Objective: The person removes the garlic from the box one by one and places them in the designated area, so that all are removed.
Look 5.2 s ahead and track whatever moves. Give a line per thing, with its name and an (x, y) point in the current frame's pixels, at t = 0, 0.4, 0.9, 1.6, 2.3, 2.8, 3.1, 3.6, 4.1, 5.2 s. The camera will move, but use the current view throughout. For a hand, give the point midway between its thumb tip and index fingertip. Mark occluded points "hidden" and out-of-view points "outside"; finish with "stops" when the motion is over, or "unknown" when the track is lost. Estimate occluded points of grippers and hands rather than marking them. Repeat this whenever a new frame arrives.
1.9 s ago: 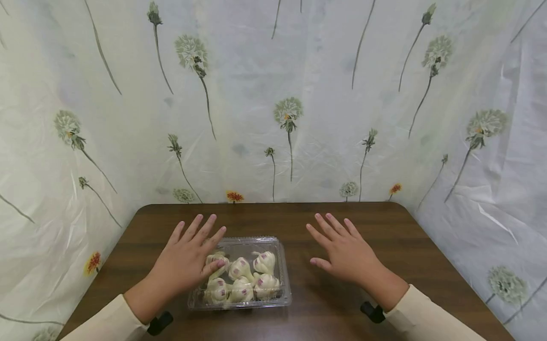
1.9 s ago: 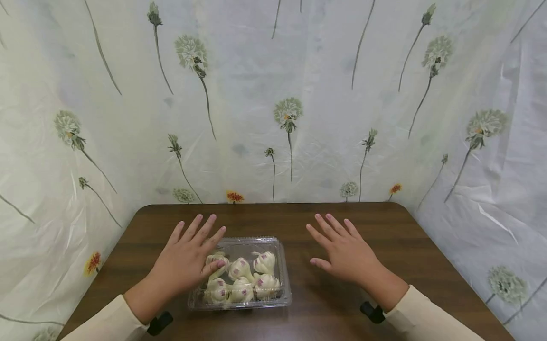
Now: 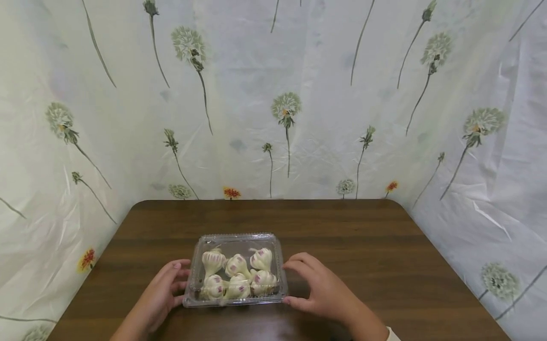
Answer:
right hand: (292, 279) (292, 285) (295, 287) (295, 294) (293, 284) (294, 281) (294, 276) (293, 264) (292, 250) (290, 228)

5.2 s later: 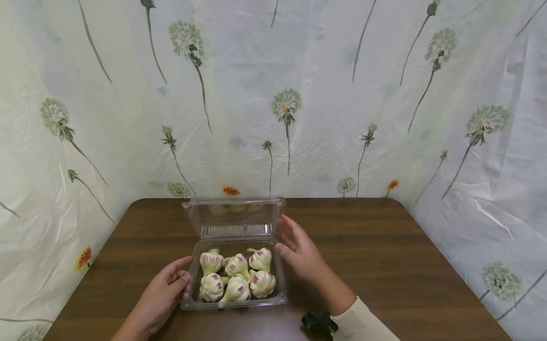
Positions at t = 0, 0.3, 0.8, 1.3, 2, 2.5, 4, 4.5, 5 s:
right hand: (289, 227) (288, 228) (288, 230) (287, 235) (289, 234) (288, 235) (267, 260) (266, 271) (266, 277)

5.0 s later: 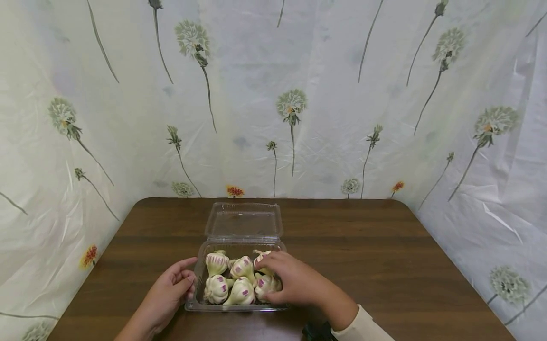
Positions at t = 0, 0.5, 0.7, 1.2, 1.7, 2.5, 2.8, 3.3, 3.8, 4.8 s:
purple-streaked white garlic bulb: (267, 288) (267, 288) (267, 289) (268, 289) (267, 286) (267, 283) (269, 277) (274, 269) (283, 258) (312, 250)
right hand: (270, 277) (271, 282) (272, 284) (273, 283) (273, 280) (273, 274) (276, 269) (281, 260) (290, 250) (319, 243)

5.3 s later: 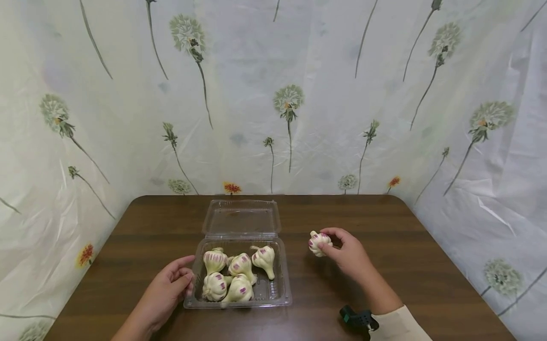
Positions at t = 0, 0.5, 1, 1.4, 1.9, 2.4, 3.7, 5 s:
purple-streaked white garlic bulb: (320, 244) (333, 243) (341, 245) (344, 247) stops
right hand: (328, 236) (339, 234) (348, 235) (350, 237) (352, 238) (354, 237) (350, 229) (314, 238)

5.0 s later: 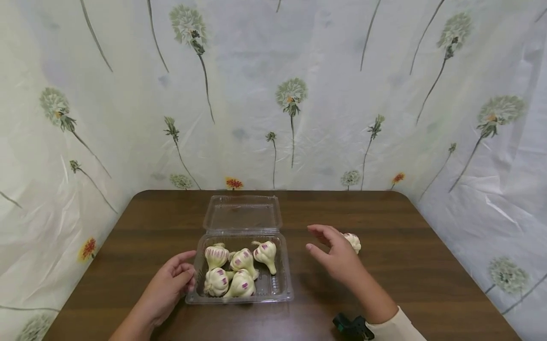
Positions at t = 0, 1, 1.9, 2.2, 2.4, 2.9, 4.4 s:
right hand: (316, 234) (293, 240) (278, 245) (273, 246) (271, 246) (268, 246) (274, 247)

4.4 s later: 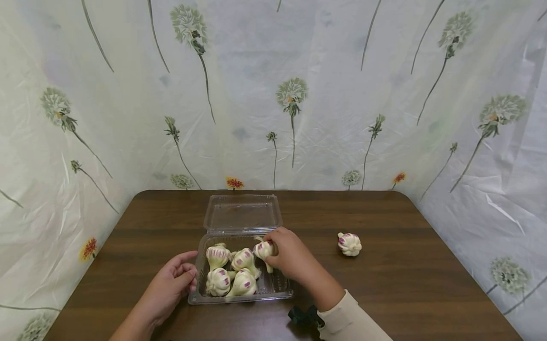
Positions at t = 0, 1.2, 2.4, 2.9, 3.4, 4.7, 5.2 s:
long-stemmed purple-streaked garlic bulb: (264, 250) (263, 243) (278, 235) (288, 233) (298, 231) (325, 230) (336, 230)
right hand: (274, 247) (276, 240) (291, 230) (300, 230) (309, 229) (335, 227) (347, 227)

